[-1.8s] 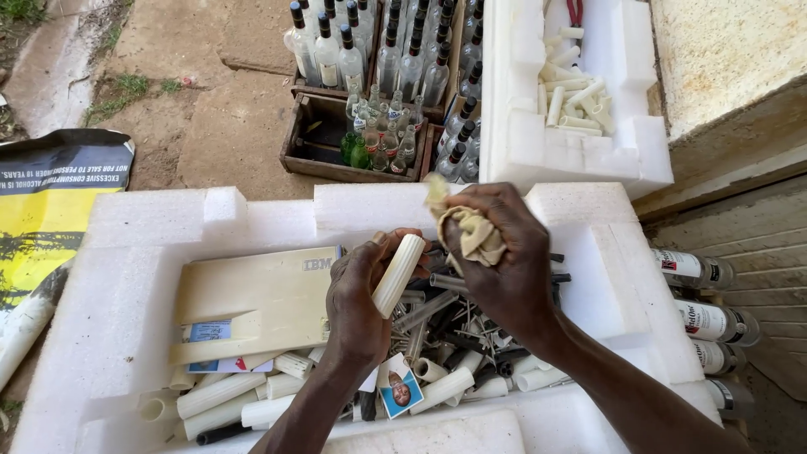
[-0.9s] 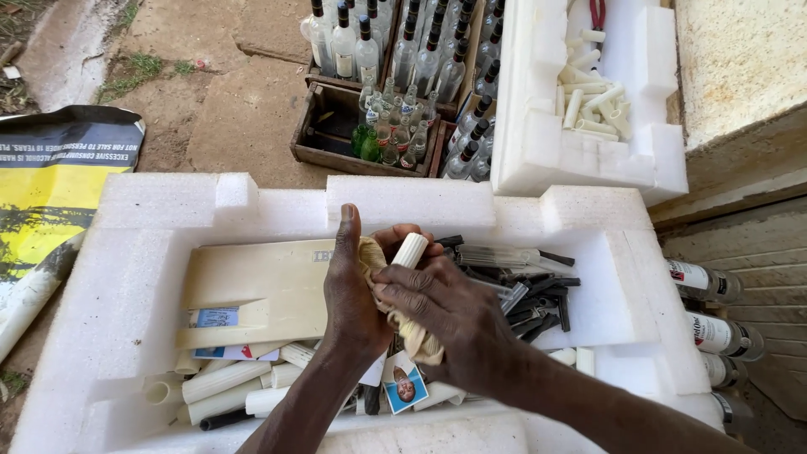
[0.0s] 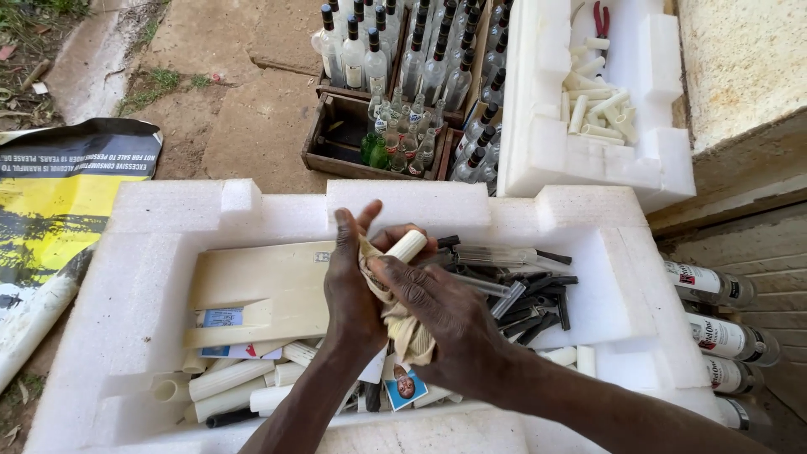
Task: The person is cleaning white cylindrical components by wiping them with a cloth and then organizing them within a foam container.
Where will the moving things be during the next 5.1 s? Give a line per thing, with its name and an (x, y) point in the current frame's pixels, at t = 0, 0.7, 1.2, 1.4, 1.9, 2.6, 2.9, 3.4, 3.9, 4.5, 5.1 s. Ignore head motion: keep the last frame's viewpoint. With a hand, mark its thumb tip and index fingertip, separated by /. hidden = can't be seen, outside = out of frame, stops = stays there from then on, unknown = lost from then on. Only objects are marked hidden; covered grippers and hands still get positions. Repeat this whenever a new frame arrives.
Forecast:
beige cloth: (401, 318) (415, 301) (415, 285) (428, 260) (404, 319) (432, 291) (442, 269) (429, 301) (432, 304) (440, 271) (446, 269)
white ribbed plastic tube: (397, 256) (420, 245) (414, 260) (410, 273) (409, 253) (402, 279) (409, 256) (428, 253) (439, 254) (408, 268) (407, 268)
left hand: (333, 213)/(379, 209) (365, 213)/(381, 183) (360, 207)/(387, 192) (360, 204)/(393, 190) (354, 208)/(394, 202) (366, 212)/(393, 192) (364, 205)/(415, 203) (381, 218)/(383, 188) (391, 217)/(389, 194) (376, 219)/(384, 188) (363, 218)/(380, 195)
right hand: (389, 333)/(367, 264) (402, 307)/(398, 245) (427, 283)/(401, 251) (410, 285)/(419, 231) (398, 325)/(386, 264) (430, 300)/(414, 256) (431, 274)/(419, 225) (414, 301)/(395, 243) (424, 306)/(401, 246) (421, 278)/(412, 233) (427, 273)/(414, 223)

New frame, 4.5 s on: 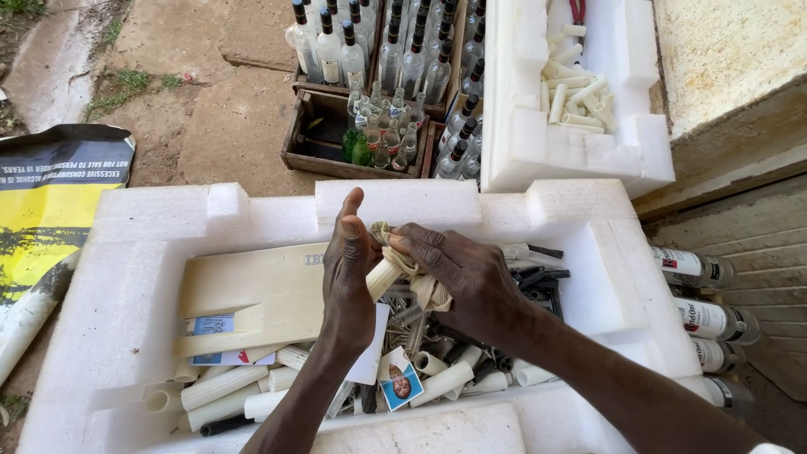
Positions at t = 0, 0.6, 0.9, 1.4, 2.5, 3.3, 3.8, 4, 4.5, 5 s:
beige cloth: (419, 274) (425, 272) (424, 272) (412, 313) (402, 301) (421, 325) (429, 251) (463, 244) (427, 269) (400, 286)
white ribbed plastic tube: (386, 272) (385, 271) (381, 268) (407, 257) (386, 272) (409, 267) (380, 272) (371, 259) (395, 274) (378, 256)
left hand: (348, 224)/(359, 190) (337, 223)/(356, 197) (315, 216)/(377, 208) (366, 243)/(349, 181) (326, 225)/(352, 196) (402, 273)/(361, 177) (312, 230)/(348, 192) (291, 208)/(361, 195) (349, 214)/(394, 208) (329, 216)/(387, 217)
right hand: (401, 282)/(388, 236) (405, 277)/(388, 227) (404, 275)/(391, 225) (394, 309)/(387, 268) (393, 294)/(374, 266) (411, 325)/(394, 289) (440, 268)/(421, 236) (441, 251)/(443, 210) (415, 281)/(394, 232) (394, 297)/(374, 235)

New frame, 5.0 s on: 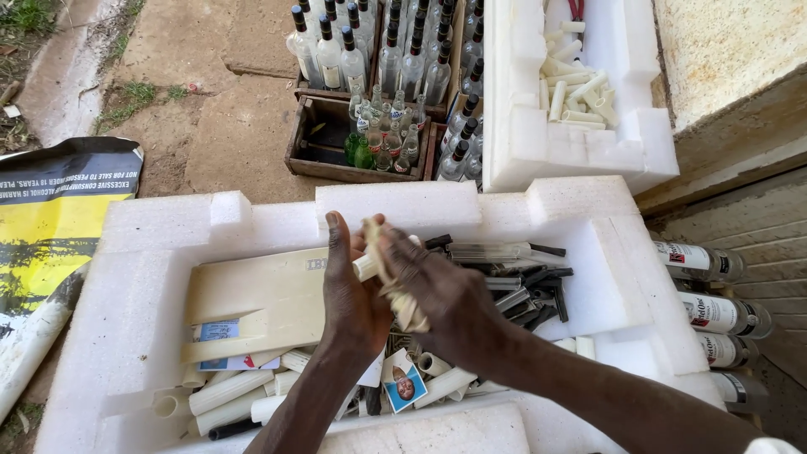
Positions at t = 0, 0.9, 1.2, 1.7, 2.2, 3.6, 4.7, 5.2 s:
beige cloth: (398, 290) (376, 313) (408, 267) (453, 258) (445, 291) (707, 137) (557, 298) (437, 301)
white ribbed plastic tube: (378, 260) (391, 268) (373, 275) (357, 274) (376, 285) (617, 113) stops
white ribbed plastic tube: hidden hidden hidden hidden hidden hidden (498, 279) (388, 265)
left hand: (326, 222)/(386, 221) (312, 217)/(370, 215) (302, 215)/(364, 214) (287, 221)/(349, 215) (338, 230)/(382, 216) (398, 235)/(408, 232) (441, 262)/(444, 241) (347, 222)/(389, 209)
right hand: (393, 301)/(370, 240) (399, 321)/(359, 275) (434, 305)/(406, 223) (432, 254)/(432, 214) (409, 281)/(412, 264) (720, 84)/(715, 78) (522, 257)/(502, 266) (389, 247)/(390, 264)

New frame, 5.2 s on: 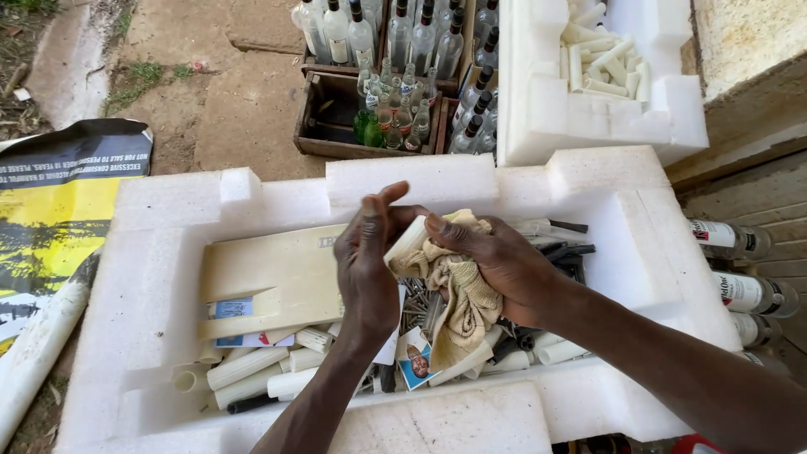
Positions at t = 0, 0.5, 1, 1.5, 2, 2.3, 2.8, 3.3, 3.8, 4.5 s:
beige cloth: (456, 280) (471, 221) (465, 239) (438, 248) (461, 257) (445, 262) (452, 275) (485, 266) (472, 269) (485, 280)
white ribbed plastic tube: (406, 243) (425, 247) (413, 244) (400, 241) (387, 239) (395, 246) (439, 244) (486, 241) (476, 258) (465, 241)
left hand: (362, 199)/(405, 185) (469, 238)/(442, 209) (450, 222)/(457, 209) (408, 200)/(420, 198) (349, 190)/(391, 200) (341, 198)/(405, 195) (431, 250)/(426, 189) (496, 285)/(463, 193) (470, 298)/(472, 202) (484, 283)/(470, 197)
right hand: (407, 224)/(407, 243) (491, 193)/(466, 181) (480, 206)/(465, 215) (456, 275)/(445, 267) (509, 238)/(483, 217) (449, 274)/(435, 246) (440, 244)/(417, 266) (485, 204)/(453, 216) (468, 229)/(440, 225) (484, 237)/(452, 243)

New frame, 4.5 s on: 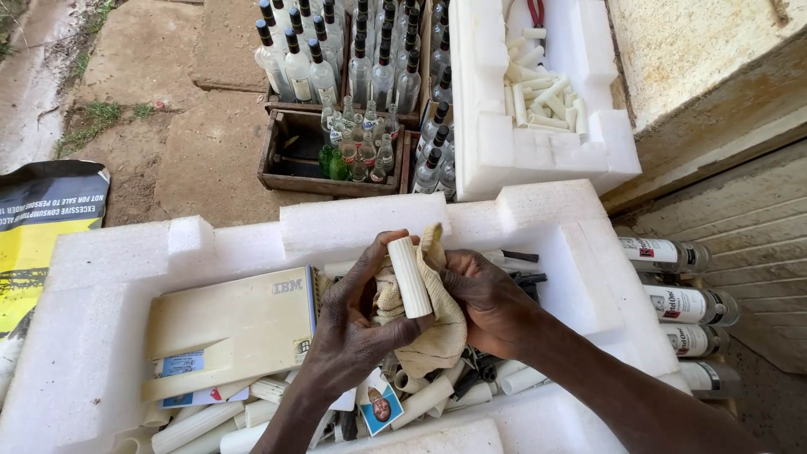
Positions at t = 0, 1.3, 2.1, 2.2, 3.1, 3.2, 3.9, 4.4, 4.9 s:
beige cloth: (429, 315) (417, 304) (422, 317) (418, 310) (414, 310) (410, 298) (416, 313) (421, 316) (418, 321)
white ribbed plastic tube: (409, 277) (414, 295) (423, 291) (415, 285) (397, 277) (393, 274) (396, 274) (425, 294) (395, 272)
left hand: (428, 318)/(412, 234) (419, 323)/(411, 244) (430, 329)/(420, 254) (425, 323)/(412, 246) (425, 306)/(389, 250) (415, 314)/(386, 250) (416, 307)/(383, 246) (438, 334)/(415, 259) (408, 312)/(382, 238)
right hand: (426, 273)/(396, 280) (403, 284)/(374, 272) (423, 245)/(396, 259) (422, 247)/(390, 262) (407, 273)/(391, 291) (403, 297)/(396, 298) (411, 266)/(388, 286) (423, 238)/(393, 261) (419, 273)/(401, 295)

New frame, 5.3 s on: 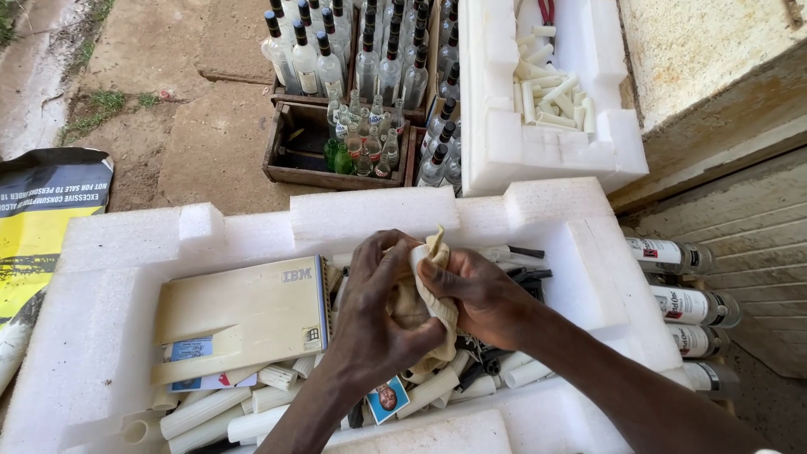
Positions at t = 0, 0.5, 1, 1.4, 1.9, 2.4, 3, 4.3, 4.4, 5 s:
beige cloth: (422, 296) (420, 305) (420, 293) (420, 303) (424, 302) (428, 297) (429, 302) (427, 295) (427, 295) (471, 239)
white ribbed plastic tube: (425, 277) (429, 277) (415, 262) (407, 266) (432, 287) (414, 265) (435, 283) (404, 252) (402, 252) (519, 138)
left hand: (437, 320)/(422, 244) (437, 317)/(415, 241) (431, 309)/(402, 243) (428, 294)/(390, 238) (441, 317)/(419, 241) (427, 306)/(402, 228) (440, 316)/(419, 239) (420, 290)/(391, 220) (425, 283)/(390, 223) (444, 297)/(398, 215)
right hand: (420, 272)/(396, 277) (435, 228)/(378, 257) (416, 277)/(425, 292) (416, 270)/(394, 282) (423, 242)/(415, 287) (439, 276)/(398, 271) (433, 237)/(402, 264) (428, 272)/(386, 269) (423, 282)/(387, 271) (543, 157)/(501, 160)

